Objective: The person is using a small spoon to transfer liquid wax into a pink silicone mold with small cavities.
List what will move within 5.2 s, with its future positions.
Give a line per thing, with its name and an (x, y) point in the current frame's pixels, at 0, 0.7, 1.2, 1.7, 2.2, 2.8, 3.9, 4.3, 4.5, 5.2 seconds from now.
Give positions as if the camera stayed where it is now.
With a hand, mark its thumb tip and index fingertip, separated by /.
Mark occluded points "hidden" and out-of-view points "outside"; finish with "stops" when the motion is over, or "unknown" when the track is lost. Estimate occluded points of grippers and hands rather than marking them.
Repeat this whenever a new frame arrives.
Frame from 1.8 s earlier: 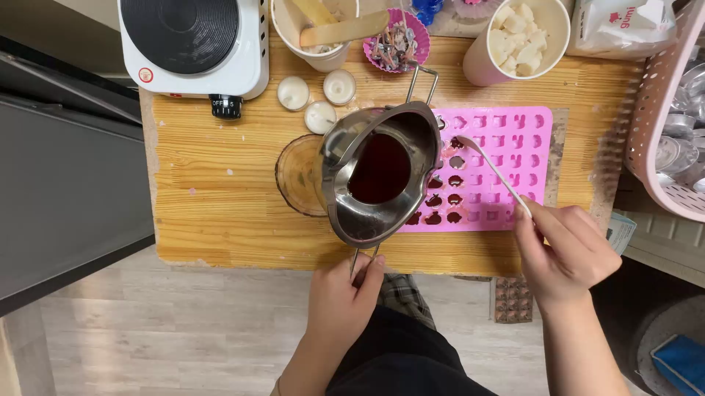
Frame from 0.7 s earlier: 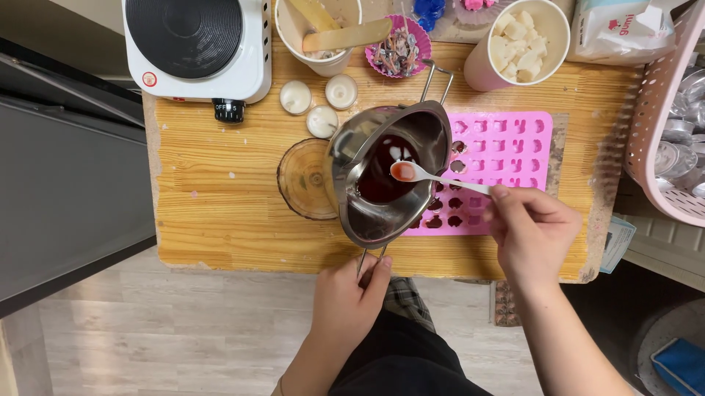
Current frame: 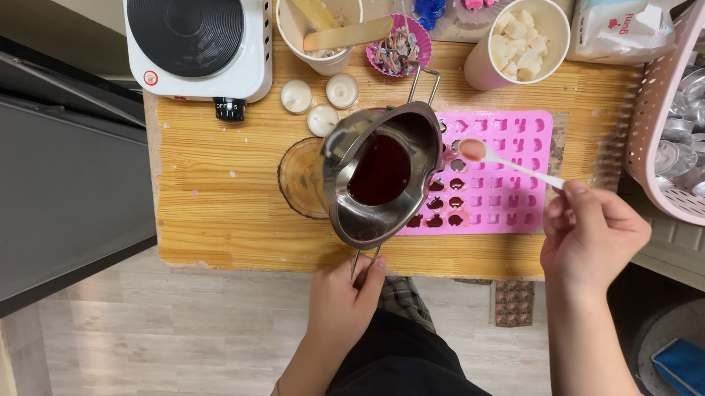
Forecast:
stainless steel melting pot: (382, 174) (377, 176) (378, 179) (376, 182) (369, 199) (352, 193) (362, 184) (361, 183) (361, 192) (356, 201)
small white plastic spoon: (513, 165) (506, 146) (507, 147) (494, 149) (479, 173) (439, 198) (399, 189) (410, 190) (420, 198) (471, 195)
left hand: (381, 259)/(372, 285) (379, 263)/(370, 285) (378, 266)/(370, 290) (378, 274)/(367, 297) (374, 281)/(364, 303) (365, 260)/(360, 280) (369, 251)/(362, 272) (365, 251)/(353, 275) (367, 260)/(357, 279) (365, 275)/(355, 297)
right hand: (575, 184)/(566, 202) (557, 165)/(550, 176) (559, 161)/(554, 177) (532, 172)/(537, 178) (504, 202)/(507, 199) (477, 219)/(476, 217) (431, 193)/(430, 201) (446, 195)/(442, 207) (460, 204)/(453, 212) (512, 202)/(506, 212)

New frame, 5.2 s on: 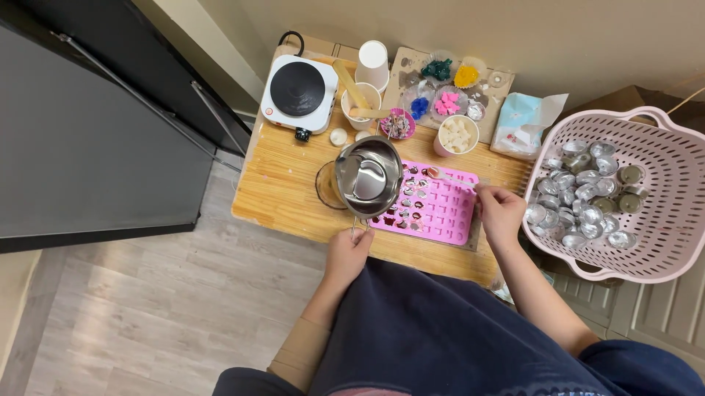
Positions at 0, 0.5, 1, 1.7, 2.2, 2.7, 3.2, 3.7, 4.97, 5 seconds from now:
stainless steel melting pot: (369, 176) (371, 171) (370, 168) (372, 161) (373, 156) (375, 150) (380, 151) (379, 149) (369, 149) (369, 149)
small white plastic spoon: (452, 181) (454, 175) (456, 172) (466, 166) (463, 162) (427, 155) (411, 156) (425, 150) (448, 150) (448, 150)
left hand: (372, 230)/(363, 249) (374, 226)/(367, 244) (375, 224)/(368, 242) (376, 218)/(367, 238) (376, 214)/(371, 231) (378, 208)/(368, 226) (380, 208)/(366, 227) (379, 205)/(367, 224) (372, 204)/(362, 223) (372, 204)/(361, 223)
right hand: (480, 186)/(476, 194) (480, 180)/(479, 187) (485, 177)/(482, 183) (493, 173)/(490, 180) (481, 175)/(484, 175) (456, 164)/(457, 162) (439, 157)/(436, 166) (457, 154)/(452, 158) (477, 152)/(473, 163) (477, 152)/(473, 162)

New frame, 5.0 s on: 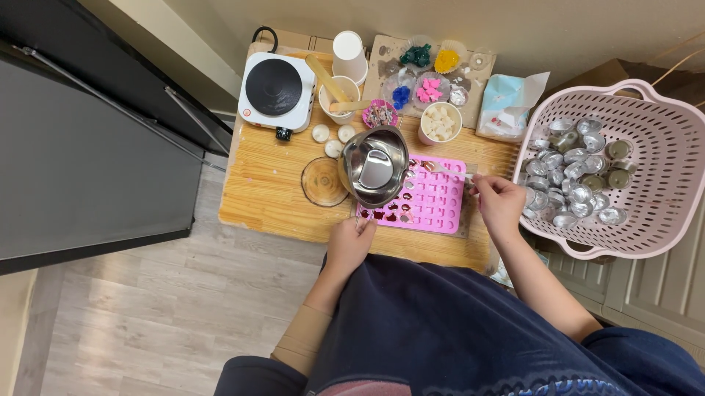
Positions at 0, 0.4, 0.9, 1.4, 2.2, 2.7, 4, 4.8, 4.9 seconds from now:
small white plastic spoon: (449, 173) (449, 171) (449, 171) (448, 170) (445, 181) (440, 184) (412, 176) (447, 183) (447, 182)
right hand: (477, 176)/(473, 185) (476, 175)/(471, 184) (476, 175)/(471, 184) (474, 174)/(470, 184) (468, 187)/(468, 190) (455, 198)/(458, 197) (442, 181)/(436, 184) (476, 187)/(471, 195) (476, 188)/(470, 193)

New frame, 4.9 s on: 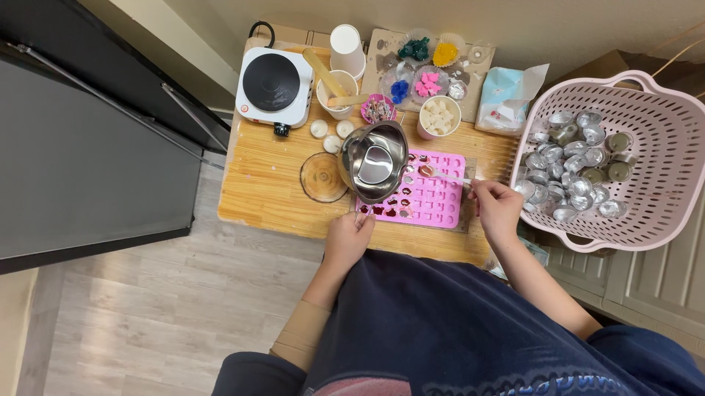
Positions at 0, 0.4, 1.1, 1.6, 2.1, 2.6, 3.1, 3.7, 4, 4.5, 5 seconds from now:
right hand: (476, 182)/(470, 187) (475, 181)/(470, 188) (474, 181)/(469, 188) (475, 184)/(471, 192) (475, 184)/(470, 192) (471, 180)/(468, 189) (475, 180)/(471, 190) (472, 172)/(468, 179) (471, 172)/(468, 179) (476, 185)/(472, 191) (466, 195)/(465, 194)

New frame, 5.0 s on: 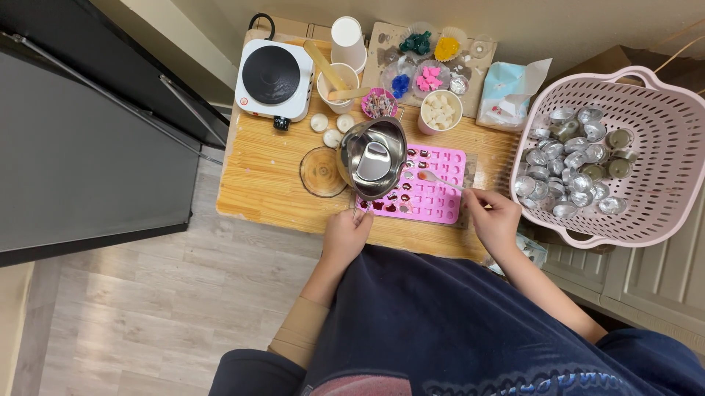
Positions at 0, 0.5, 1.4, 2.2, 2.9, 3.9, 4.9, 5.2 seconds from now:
small white plastic spoon: (443, 183) (438, 187) (413, 166) (424, 170) (446, 184) (446, 183) (444, 189) (440, 194)
right hand: (466, 192)/(466, 192) (457, 205)/(458, 200) (438, 172)/(437, 174) (457, 177)/(451, 178) (476, 189)/(470, 195) (473, 186)/(469, 192) (471, 193)/(469, 198) (463, 200)/(465, 198)

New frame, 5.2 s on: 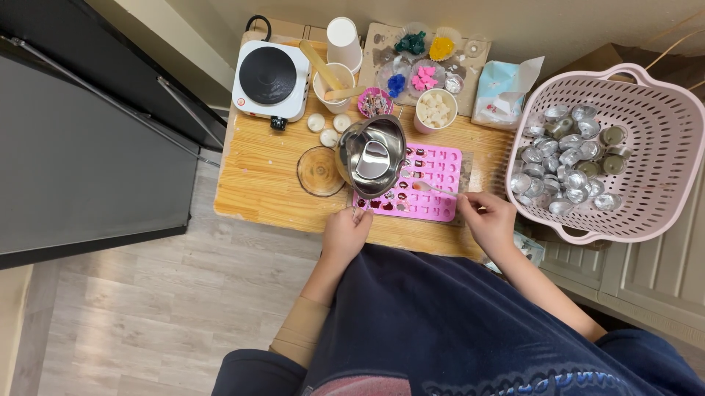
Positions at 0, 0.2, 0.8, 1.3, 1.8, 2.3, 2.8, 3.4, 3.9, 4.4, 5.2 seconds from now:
small white plastic spoon: (437, 191) (435, 191) (435, 182) (408, 167) (412, 171) (432, 180) (440, 190) stops
right hand: (460, 198)/(462, 195) (456, 201)/(457, 199) (461, 190)/(464, 190) (434, 172)/(433, 174) (441, 173)/(437, 179) (465, 184)/(459, 190) (468, 193)/(463, 200) (466, 191)/(463, 199) (463, 192)/(461, 200) (460, 195)/(461, 195) (456, 201)/(458, 200)

